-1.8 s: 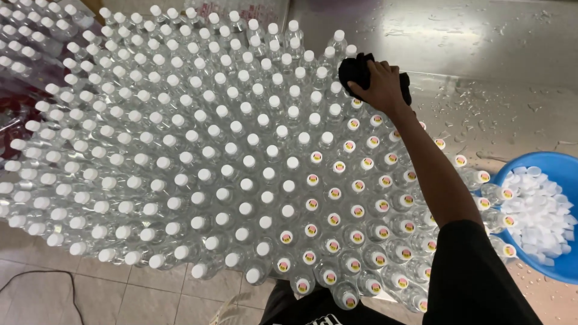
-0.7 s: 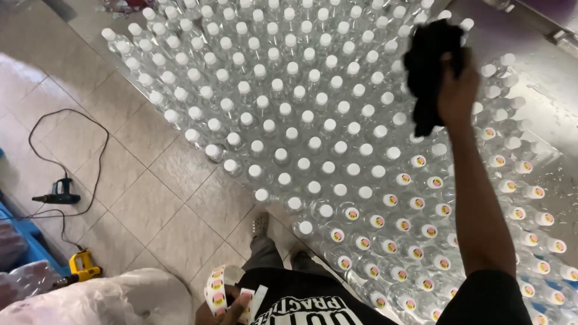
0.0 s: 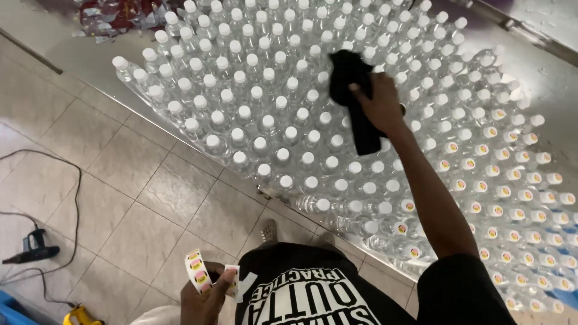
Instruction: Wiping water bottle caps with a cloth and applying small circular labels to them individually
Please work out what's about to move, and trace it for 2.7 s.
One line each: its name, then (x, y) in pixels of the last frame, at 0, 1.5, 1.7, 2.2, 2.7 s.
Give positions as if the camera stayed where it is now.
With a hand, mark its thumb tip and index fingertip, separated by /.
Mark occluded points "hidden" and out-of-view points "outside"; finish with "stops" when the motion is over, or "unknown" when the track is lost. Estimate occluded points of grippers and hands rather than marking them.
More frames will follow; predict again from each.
black cloth: (357, 97) (336, 89) (294, 92) (300, 87) (278, 163)
strip of round labels: (201, 273) (188, 272) (186, 271) (185, 272) (189, 258)
left hand: (233, 272)/(227, 279) (218, 274)/(213, 282) (220, 272)/(215, 280) (216, 276)/(211, 284) (220, 265)/(214, 273)
right hand: (350, 91)/(362, 80) (333, 77)/(342, 74) (283, 90)/(295, 65) (294, 78)/(302, 66) (281, 178)/(281, 152)

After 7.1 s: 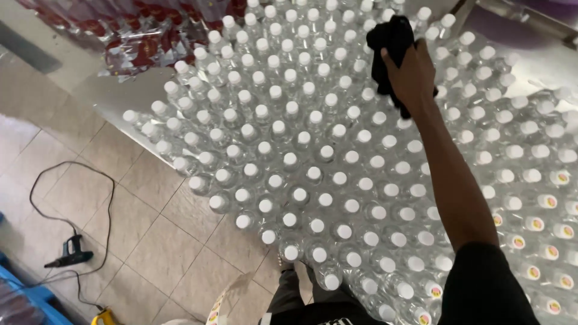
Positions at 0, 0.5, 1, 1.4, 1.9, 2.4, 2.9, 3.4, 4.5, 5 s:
black cloth: (394, 56) (332, 101) (318, 125) (271, 149) (275, 162) stops
right hand: (385, 50)/(403, 52) (316, 94)/(333, 86) (304, 124)/(306, 116) (249, 137)/(283, 140) outside outside outside outside outside outside

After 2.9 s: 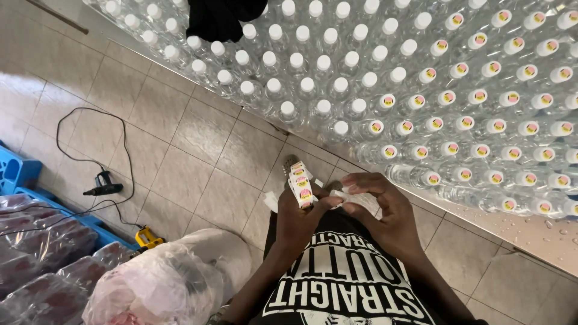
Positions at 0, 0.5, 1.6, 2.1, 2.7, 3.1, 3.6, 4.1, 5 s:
strip of round labels: (301, 185) (308, 189) (291, 177) (287, 170) (286, 174) (270, 179) (270, 174) (263, 176) (258, 169)
round pink and yellow sticker: hidden hidden hidden hidden (356, 164) (341, 127) stops
round pink and yellow sticker: hidden hidden hidden (333, 187) (363, 156) (346, 117) (353, 111) (361, 104) (356, 103)
left hand: (339, 199)/(328, 196) (342, 203)/(339, 188) (321, 195)/(319, 182) (322, 200)/(318, 177) (314, 195)/(308, 187) (301, 201)/(291, 196) (301, 195)/(292, 192) (294, 192)/(286, 188) (287, 185)/(283, 186)
right hand: (344, 205)/(350, 191) (350, 200)/(366, 177) (334, 191)/(364, 163) (329, 198)/(358, 168) (352, 166)/(386, 137) (339, 123)/(356, 98) (341, 123)/(344, 104) (362, 100)/(375, 80) (363, 96)/(373, 71)

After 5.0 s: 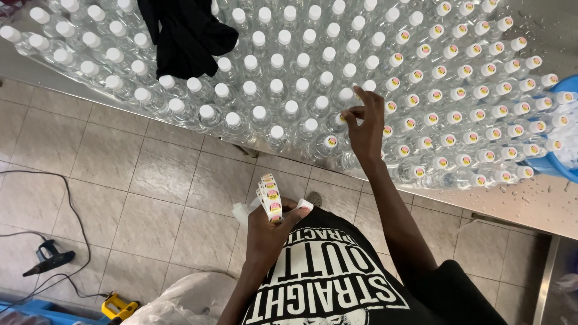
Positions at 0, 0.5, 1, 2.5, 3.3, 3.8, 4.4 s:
strip of round labels: (270, 199) (266, 198) (263, 195) (268, 196) (273, 195) (278, 194) (296, 194)
left hand: (305, 208)/(299, 210) (299, 207)/(292, 209) (296, 205)/(289, 208) (300, 208)/(291, 210) (305, 206)/(296, 209) (315, 202)/(303, 202) (333, 208)/(324, 190)
right hand: (348, 111)/(355, 88) (351, 91)/(356, 74) (346, 90)/(353, 68) (374, 81)/(373, 83) (375, 77)/(374, 82) (365, 110)/(363, 101) (337, 207)/(335, 191)

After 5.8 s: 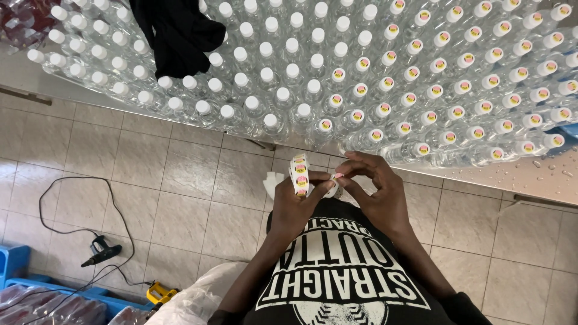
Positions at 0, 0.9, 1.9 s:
left hand: (330, 182)/(328, 173) (332, 184)/(329, 174) (321, 189)/(318, 175)
right hand: (339, 180)/(347, 152) (340, 181)/(359, 142) (324, 185)/(338, 150)

